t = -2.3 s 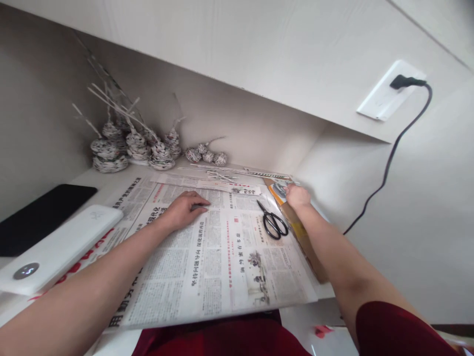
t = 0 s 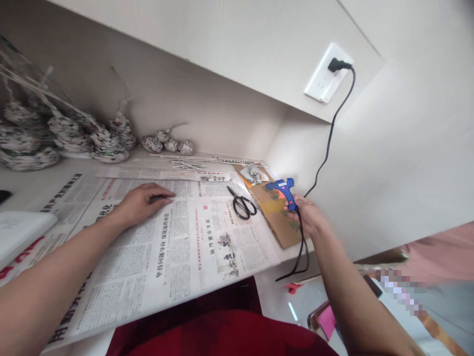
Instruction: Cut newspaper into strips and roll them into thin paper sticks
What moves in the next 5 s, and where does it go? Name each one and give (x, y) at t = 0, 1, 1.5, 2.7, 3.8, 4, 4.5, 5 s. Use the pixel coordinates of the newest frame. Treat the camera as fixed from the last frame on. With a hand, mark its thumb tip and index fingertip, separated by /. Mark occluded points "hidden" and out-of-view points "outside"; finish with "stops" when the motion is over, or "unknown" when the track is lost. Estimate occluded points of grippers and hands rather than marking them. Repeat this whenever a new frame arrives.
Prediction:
blue hot glue gun: (284, 192) (276, 196) (276, 198) (285, 205) (285, 197) (282, 197) (284, 193) (283, 204)
right hand: (291, 196)/(287, 197) (282, 212)/(277, 207) (275, 212)/(274, 200) (239, 193)/(238, 193) (287, 211)/(287, 208) (285, 209)/(288, 210) (286, 200)/(281, 198) (289, 212)/(289, 203)

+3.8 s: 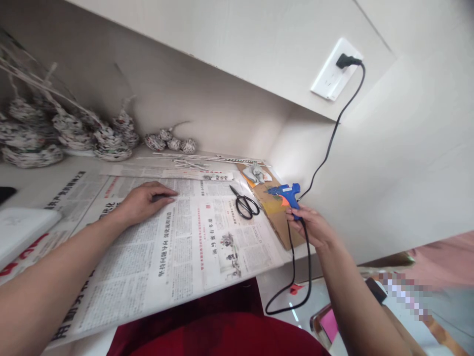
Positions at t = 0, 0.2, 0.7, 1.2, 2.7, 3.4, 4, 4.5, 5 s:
black scissors: (244, 203) (244, 203) (244, 203) (244, 203) (244, 203) (245, 202) (246, 201) (239, 190) (244, 198)
newspaper strip with black calligraphy: (178, 173) (178, 173) (178, 173) (178, 173) (178, 173) (171, 186) (177, 192) (177, 194) (178, 190)
left hand: (174, 199)/(176, 194) (174, 199)/(176, 194) (174, 200)/(176, 195) (174, 199)/(176, 195) (173, 197)/(175, 197) (175, 188)/(180, 194) (175, 191)/(178, 189) stops
right hand: (291, 211)/(291, 208) (289, 209)/(292, 210) (289, 200)/(285, 198) (292, 212)/(292, 203) (232, 176)/(226, 173) (211, 204)/(220, 208) (250, 207)/(250, 200) (235, 195)/(237, 199) (190, 203)/(193, 195)

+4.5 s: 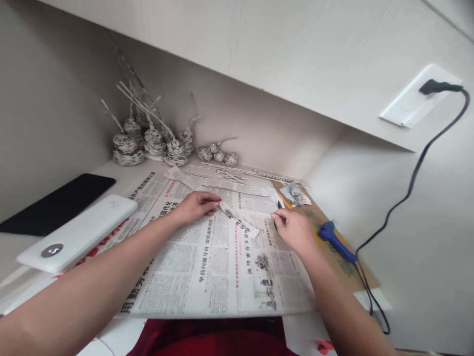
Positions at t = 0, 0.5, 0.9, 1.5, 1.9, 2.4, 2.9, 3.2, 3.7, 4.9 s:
black scissors: (279, 211) (284, 221) stops
newspaper strip with black calligraphy: (219, 204) (221, 200) (222, 203) (227, 214) (223, 224) (221, 224) (203, 198) (195, 195) (188, 177) (190, 189)
newspaper strip with green print: hidden hidden hidden hidden (232, 232) (234, 225) (243, 208) (240, 206) (254, 207) (249, 207)
left hand: (221, 206)/(223, 201) (221, 203)/(223, 197) (221, 199)/(222, 193) (223, 203)/(224, 201) (222, 201)/(216, 196) (220, 202)/(216, 189) (202, 180)/(199, 183) (194, 174)/(188, 182) (173, 170)/(171, 184) (197, 180)/(193, 182)
right hand: (274, 215)/(274, 220) (230, 215)/(233, 207) (230, 214)/(229, 211) (233, 205)/(229, 211) (226, 217)/(230, 221) (228, 212)/(237, 219) (240, 202)/(242, 206) (239, 208)/(243, 210) (249, 204)/(253, 206) (246, 204)/(246, 204)

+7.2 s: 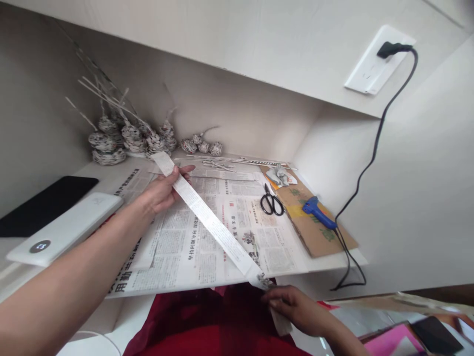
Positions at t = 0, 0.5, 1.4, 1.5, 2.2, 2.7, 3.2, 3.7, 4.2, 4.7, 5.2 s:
newspaper strip with green print: (210, 222) (209, 222) (217, 219) (220, 222) (219, 207) stops
left hand: (179, 168)/(191, 169) (186, 175)/(190, 176) (217, 183)/(216, 182) (220, 183)/(220, 181) (224, 188)/(227, 192) (226, 189)/(230, 192) (226, 191)/(231, 194) (227, 194)/(231, 197) (226, 192)/(230, 195) (225, 190)/(230, 195) (228, 192)/(232, 196)

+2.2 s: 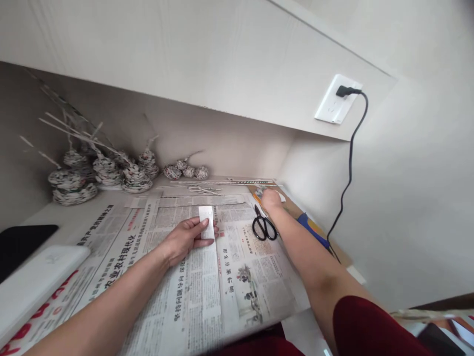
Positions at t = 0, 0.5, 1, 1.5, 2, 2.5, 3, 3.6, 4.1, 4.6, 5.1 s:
left hand: (212, 220)/(216, 223) (215, 221)/(220, 223) (215, 223)/(221, 225) (216, 226)/(221, 228) (215, 224)/(220, 226) (214, 222)/(219, 226) (218, 225)/(222, 227) (223, 229)/(225, 237) stops
right hand: (261, 196)/(263, 196) (263, 190)/(265, 192) (266, 193)/(265, 195) (262, 190)/(264, 193) (267, 191)/(266, 191) (260, 187)/(270, 186) (225, 222)/(217, 221) (221, 227)/(218, 232) stops

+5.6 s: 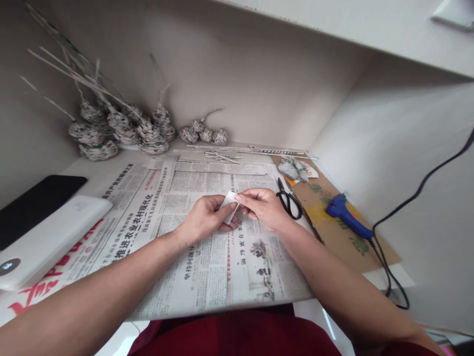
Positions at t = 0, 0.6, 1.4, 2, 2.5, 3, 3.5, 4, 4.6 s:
right hand: (236, 197)/(236, 201) (241, 194)/(234, 195) (238, 199)/(234, 201) (240, 191)/(239, 197) (236, 200)/(233, 200) (234, 197)/(238, 202) (237, 196)/(235, 198) (235, 198)/(237, 201) (281, 172)/(275, 168)

